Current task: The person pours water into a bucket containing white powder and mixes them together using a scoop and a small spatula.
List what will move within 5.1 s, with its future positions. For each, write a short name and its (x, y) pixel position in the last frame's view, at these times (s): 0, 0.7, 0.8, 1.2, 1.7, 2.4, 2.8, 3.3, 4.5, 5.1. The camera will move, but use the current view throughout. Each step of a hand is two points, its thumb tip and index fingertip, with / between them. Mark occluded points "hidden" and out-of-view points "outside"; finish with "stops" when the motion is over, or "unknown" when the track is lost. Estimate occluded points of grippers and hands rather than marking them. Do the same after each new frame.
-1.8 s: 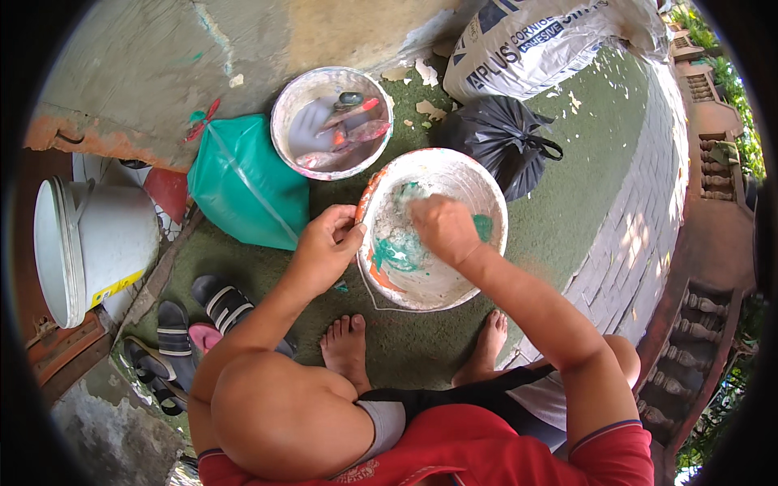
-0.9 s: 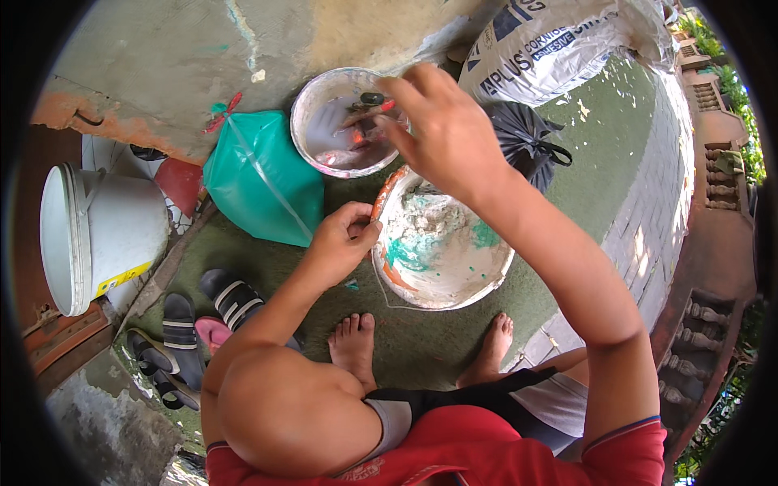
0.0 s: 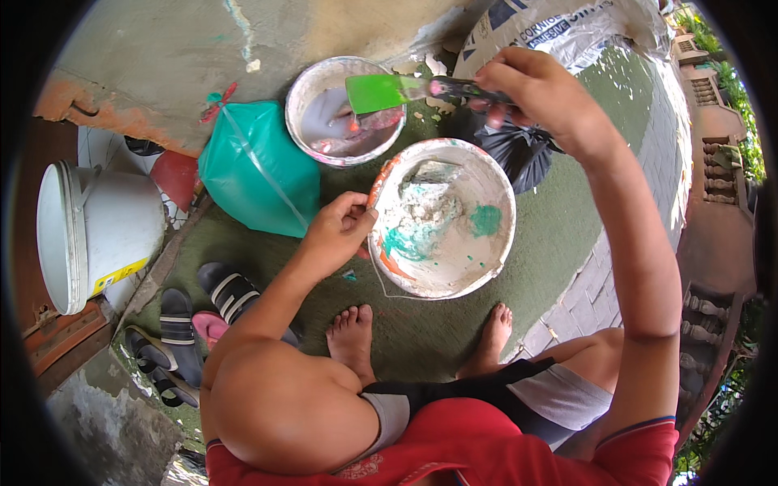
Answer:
green spatula with dark handle: (419, 89) (456, 236) (452, 238) (447, 230) (449, 231) (422, 236) (417, 234) (433, 243) (441, 235) (476, 228)
right hand: (485, 72)/(483, 83) (470, 251)/(476, 250) (469, 251)/(474, 252) (474, 252)/(474, 245) (474, 242)/(475, 244) (442, 255)/(442, 254) (441, 253)/(437, 249) (457, 258)/(460, 255) (470, 254)/(462, 246) (490, 226)/(495, 228)

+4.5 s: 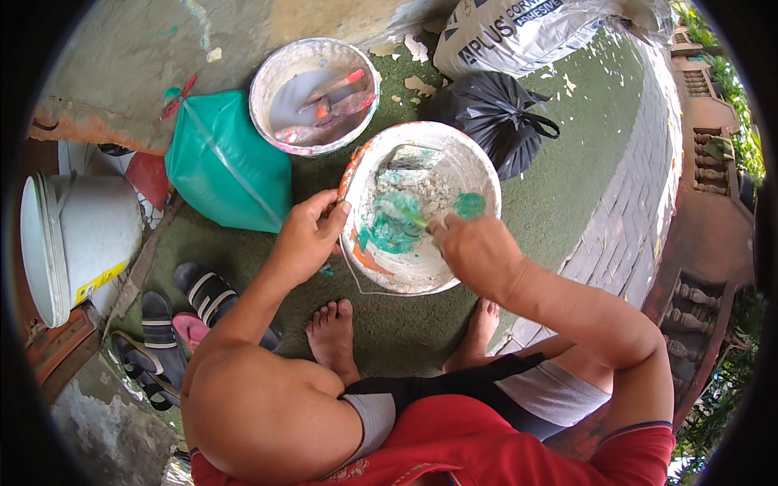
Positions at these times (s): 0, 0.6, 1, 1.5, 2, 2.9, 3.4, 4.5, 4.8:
green spatula with dark handle: (423, 225) (461, 217) (458, 241) (447, 211) (457, 224) (463, 215) (443, 237) (450, 216) (449, 215)
left hand: (350, 206)/(354, 202) (350, 204)/(353, 201) (350, 204)/(353, 200) (350, 205)/(355, 200) (350, 206)/(354, 201) (347, 206)/(350, 201) (349, 206)/(354, 201) (330, 209)/(331, 203) (80, 263)/(87, 261)
right hand: (454, 245)/(446, 236) (476, 215)/(481, 217) (472, 235)/(464, 240) (459, 231)/(458, 218) (472, 235)/(476, 232) (487, 232)/(485, 226) (465, 243)/(465, 230) (466, 225)/(465, 218) (461, 223)/(466, 218)

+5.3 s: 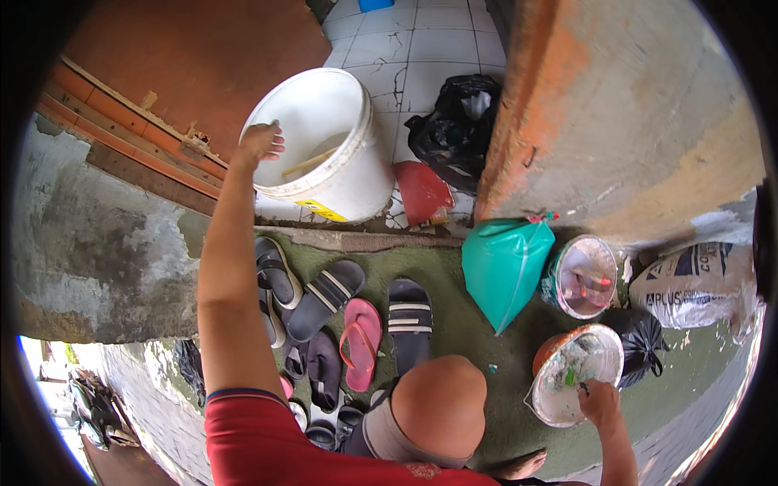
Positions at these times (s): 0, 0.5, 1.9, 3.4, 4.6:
green spatula with dark handle: (579, 383) (581, 388) (581, 386) hidden (620, 375)
cream plastic water scoop: (316, 162) (316, 162) (323, 117) (663, 437) (659, 399)
left hand: (280, 121)/(283, 133) (322, 161)/(313, 156) (308, 141)/(310, 117) (577, 416)/(615, 391) (600, 402)/(633, 387)
right hand: (582, 391)/(586, 390) (584, 395)/(589, 395) (582, 391)/(588, 391) (596, 383)/(585, 386) (599, 360)/(589, 362)

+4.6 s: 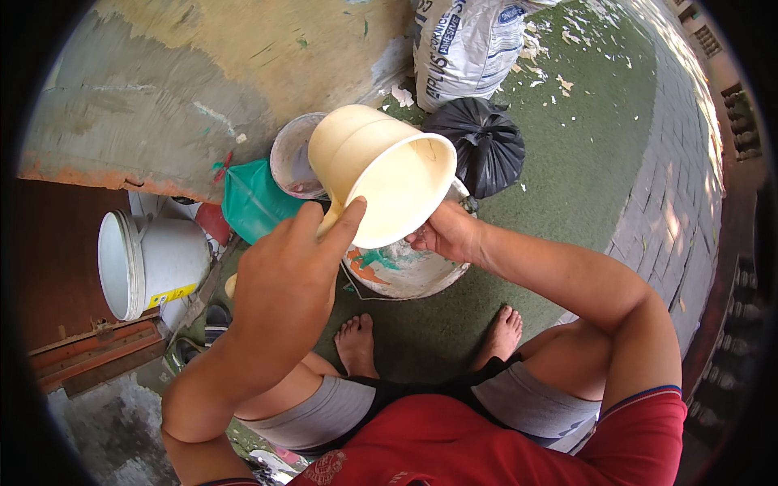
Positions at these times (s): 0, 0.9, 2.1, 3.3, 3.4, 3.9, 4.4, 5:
green spatula with dark handle: (455, 183) (457, 187) (446, 220) (432, 228) (436, 225) (421, 242) (418, 232) (404, 249)
cream plastic water scoop: (379, 180) (365, 185) (100, 286) hidden hidden hidden hidden hidden
left hand: (326, 257)/(357, 202) (314, 250)/(334, 200) (97, 326)/(94, 326) (219, 262)/(228, 268) (281, 259)/(285, 263) (374, 212)/(360, 204) (344, 247)/(347, 257) (346, 243)/(351, 254)
right hand: (403, 196)/(394, 209) (383, 219)/(365, 197) (465, 211)/(465, 209) (445, 241)/(454, 240) (449, 241)/(459, 239) (445, 255)/(447, 250) (440, 243)/(444, 243) (432, 259)/(430, 255)

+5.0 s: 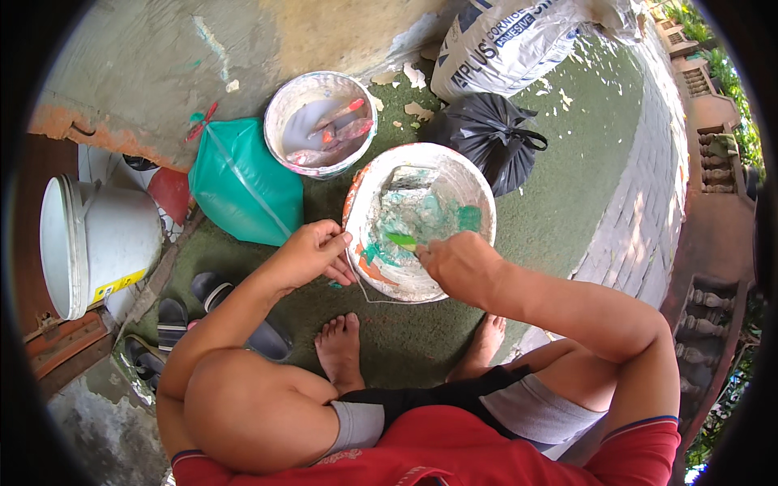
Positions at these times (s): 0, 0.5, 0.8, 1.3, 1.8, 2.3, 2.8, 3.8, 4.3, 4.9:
green spatula with dark handle: (415, 245) (431, 248) (419, 257) (440, 226) (433, 231) (436, 252) (459, 234) (487, 223) (485, 226) (489, 218)
right hand: (447, 259)/(443, 255) (453, 261)/(460, 261) (437, 271)/(444, 269) (461, 239)/(465, 240) (456, 249)/(460, 247) (465, 269)/(463, 265) (480, 241)/(475, 233) (522, 235)/(499, 222) (526, 240)/(504, 227) (518, 230)/(512, 224)

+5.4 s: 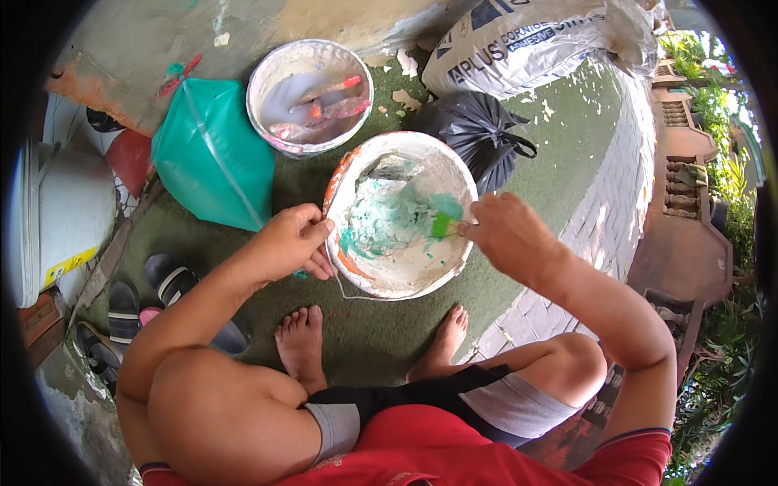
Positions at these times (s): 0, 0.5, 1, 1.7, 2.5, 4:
green spatula with dark handle: (456, 227) (426, 231) (423, 251) (373, 243) (412, 227) (401, 232)
right hand: (483, 235)/(475, 231) (446, 240)/(450, 239) (433, 258)/(435, 264) (388, 258)/(388, 255) (434, 243)/(427, 237) (415, 237)/(409, 250)

